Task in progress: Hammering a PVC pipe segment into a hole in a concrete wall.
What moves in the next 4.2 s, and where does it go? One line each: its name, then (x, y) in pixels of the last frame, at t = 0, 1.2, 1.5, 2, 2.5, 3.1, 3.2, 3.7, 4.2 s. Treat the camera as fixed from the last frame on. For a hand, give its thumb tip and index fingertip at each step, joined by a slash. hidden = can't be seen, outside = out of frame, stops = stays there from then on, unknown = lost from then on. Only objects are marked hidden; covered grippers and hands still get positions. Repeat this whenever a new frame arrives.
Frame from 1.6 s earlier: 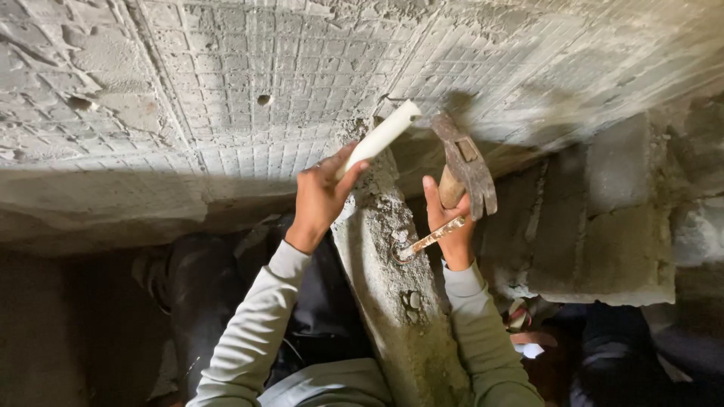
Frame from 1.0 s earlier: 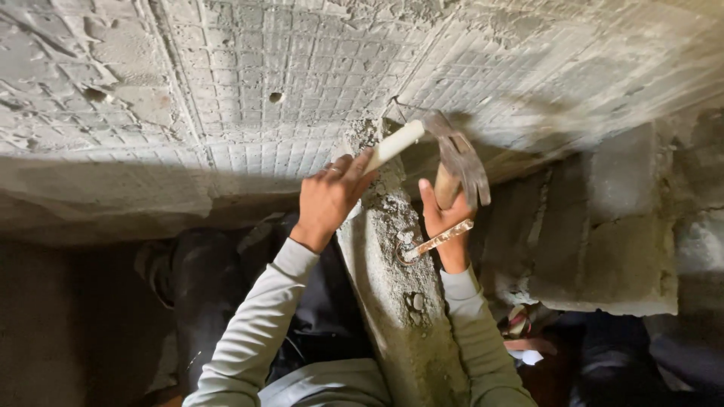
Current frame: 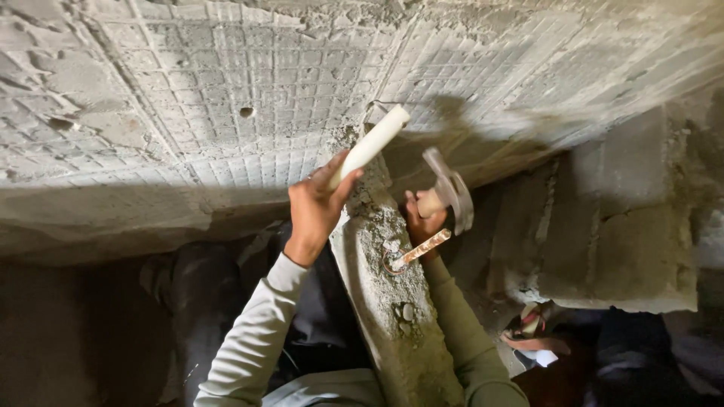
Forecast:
white PVC pipe segment with a nail: (370, 146) (177, 231) (165, 258) (181, 252) (70, 313) (69, 322) (101, 316) (279, 275) (478, 170)
claw hammer with wooden handle: (438, 198) (406, 211) (411, 207) (393, 212) stops
left hand: (358, 171)/(347, 154) (206, 252)/(193, 230) (185, 270)/(187, 264) (196, 266)/(195, 258) (104, 306)/(106, 304) (116, 344)/(104, 329) (129, 350)/(118, 331) (138, 402)/(122, 378) (197, 378)/(194, 358)
right hand: (436, 195)/(414, 190) (407, 229)/(395, 202) (422, 240)/(424, 186) (406, 313)/(405, 303) (202, 252)/(219, 240) (66, 361)/(94, 311) (53, 371)/(96, 337) (243, 310)/(244, 284) (477, 179)/(484, 162)

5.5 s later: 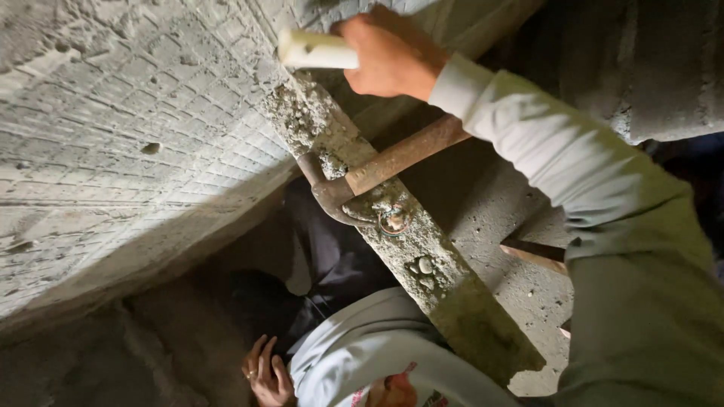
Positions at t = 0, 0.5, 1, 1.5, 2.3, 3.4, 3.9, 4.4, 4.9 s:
white PVC pipe segment with a nail: (334, 53) (349, 76) (356, 74) (355, 91) (360, 59) (337, 38) (370, 59) (366, 45) (377, 64)
left hand: (278, 358)/(275, 340) (276, 334)/(272, 328) (269, 284)/(252, 273) (210, 246)/(188, 246) (280, 268)/(277, 263) (277, 276)/(272, 273) (282, 267)/(278, 263) (280, 262)/(277, 258) (281, 259)/(280, 256)
right hand: (355, 66)/(346, 55) (360, 76)/(345, 65) (358, 67)/(338, 53) (364, 92)/(352, 72) (358, 95)/(371, 71) (336, 29)/(342, 19) (387, 66)/(375, 49) (390, 60)/(380, 41) (365, 92)/(368, 78)

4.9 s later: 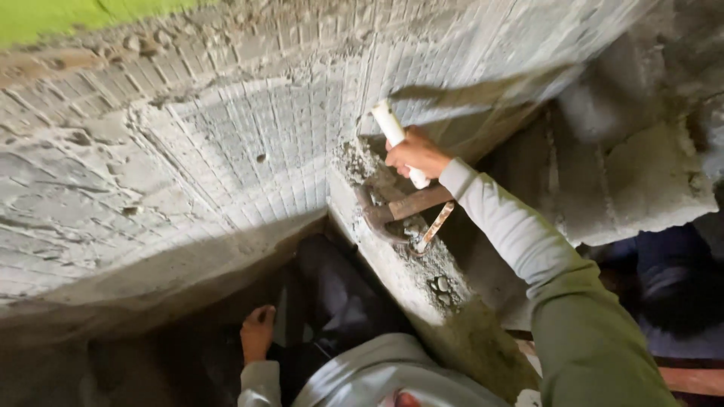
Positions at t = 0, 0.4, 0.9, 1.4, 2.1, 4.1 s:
left hand: (272, 308)/(270, 307) (265, 317)/(262, 315) (269, 314)/(266, 312) (268, 323)/(264, 321) (268, 324)/(264, 322) (260, 309)/(266, 306)
right hand: (389, 160)/(391, 151) (399, 155)/(394, 144) (400, 157)/(393, 142) (399, 161)/(394, 149) (408, 148)/(390, 136) unknown

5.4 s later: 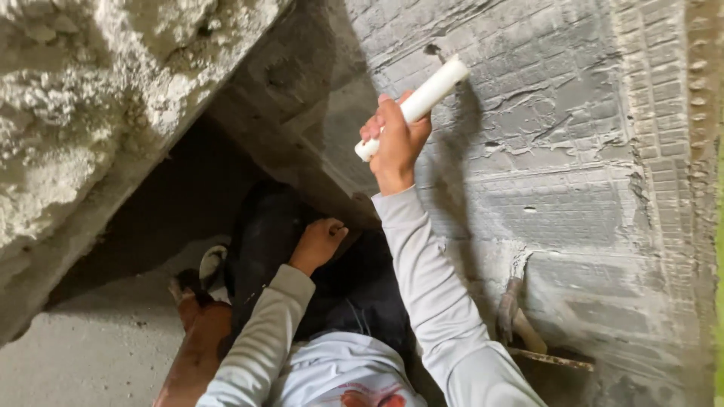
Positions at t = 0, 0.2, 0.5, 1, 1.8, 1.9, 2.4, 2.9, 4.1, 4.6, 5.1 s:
white PVC pipe segment with a nail: (413, 109) (415, 105) (411, 128) (396, 110) (400, 82) (400, 95) (395, 76) (428, 268) (524, 322) (501, 285) (507, 303)
left hand: (344, 230)/(339, 227) (344, 233)/(341, 231) (342, 232)/(339, 231) (343, 231)/(339, 230) (351, 225)/(349, 225) (353, 220)/(350, 220) (327, 212)/(321, 211) (319, 232)/(313, 226) (307, 250)/(294, 243) unknown
right hand: (386, 101)/(403, 110) (396, 99)/(401, 108) (393, 138)/(404, 134) (373, 110)/(383, 114) (371, 73)/(389, 86) (375, 77)/(392, 90) (374, 84)/(374, 95) (412, 277)/(421, 267) (518, 315)/(526, 312) (496, 281)/(495, 282) (503, 310)/(506, 304)

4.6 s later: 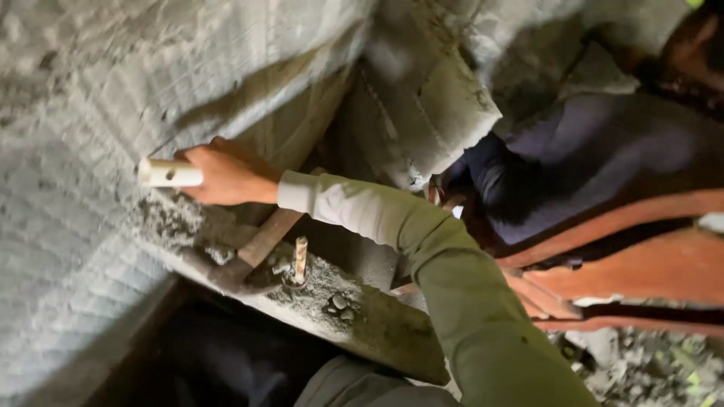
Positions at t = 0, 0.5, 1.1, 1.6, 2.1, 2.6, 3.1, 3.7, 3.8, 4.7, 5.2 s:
white PVC pipe segment with a nail: (187, 174) (198, 201) (233, 167) (233, 176) (235, 172) (232, 192) (235, 185) (227, 179) (235, 185) (247, 162) (244, 172)
right hand: (179, 191)/(185, 182) (211, 209)/(202, 201) (208, 185)/(215, 174) (233, 183)/(229, 180) (208, 183)/(206, 162) (180, 170)/(197, 174) (206, 187)/(205, 180) (213, 182)/(201, 178) (218, 189)/(220, 187) (226, 168)/(214, 174) (218, 181)/(206, 180)

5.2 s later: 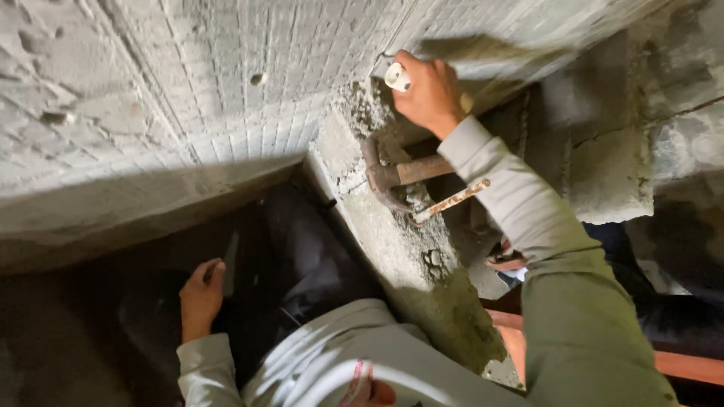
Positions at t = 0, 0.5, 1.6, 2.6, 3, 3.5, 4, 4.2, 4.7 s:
right hand: (400, 82)/(396, 73) (395, 87)/(392, 76) (410, 77)/(406, 61) (396, 98)/(387, 73) (409, 82)/(403, 59) (406, 80)/(403, 54) (409, 82)/(399, 66) (391, 90)/(388, 57) (380, 79)/(382, 76)

